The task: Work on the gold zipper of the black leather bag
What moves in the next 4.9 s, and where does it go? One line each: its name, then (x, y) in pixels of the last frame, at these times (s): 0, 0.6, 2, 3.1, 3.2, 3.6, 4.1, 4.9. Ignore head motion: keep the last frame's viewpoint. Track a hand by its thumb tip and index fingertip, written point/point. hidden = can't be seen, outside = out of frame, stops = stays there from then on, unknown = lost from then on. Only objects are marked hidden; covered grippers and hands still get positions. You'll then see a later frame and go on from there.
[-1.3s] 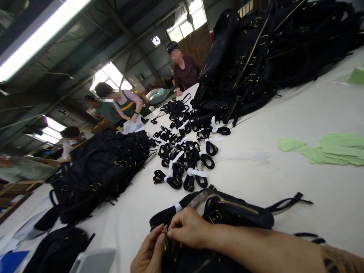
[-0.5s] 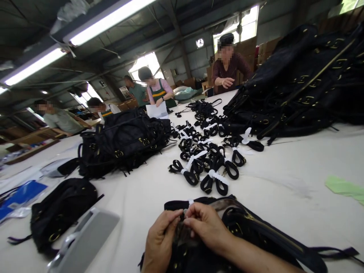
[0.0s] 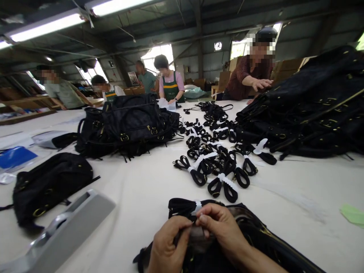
black leather bag with gold zipper: (219, 250) (203, 253) (200, 256) (201, 257) (200, 258) stops
left hand: (188, 227)/(192, 228) (187, 226)/(192, 224) (187, 224)/(184, 230) (185, 226)/(191, 231) (185, 227)/(191, 231) (185, 227)/(188, 231) (185, 227)/(184, 233) (187, 228)/(178, 239)
right hand: (198, 218)/(197, 218) (192, 228)/(193, 226) (191, 226)/(190, 228) (193, 224)/(196, 229) (193, 224)/(196, 229) (193, 226)/(196, 230) (193, 226)/(194, 233) (194, 229)/(193, 237)

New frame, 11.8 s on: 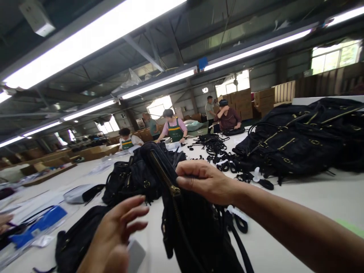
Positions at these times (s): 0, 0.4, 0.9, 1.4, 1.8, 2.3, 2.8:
black leather bag with gold zipper: (191, 220) (195, 239) (190, 227) (192, 232) (191, 236) (190, 235) (184, 237)
right hand: (174, 182)/(189, 188) (187, 194)/(185, 192) (181, 189)/(177, 184) (188, 193)/(185, 186) (184, 203)/(188, 189) (197, 194)/(196, 199) (212, 239)/(208, 249)

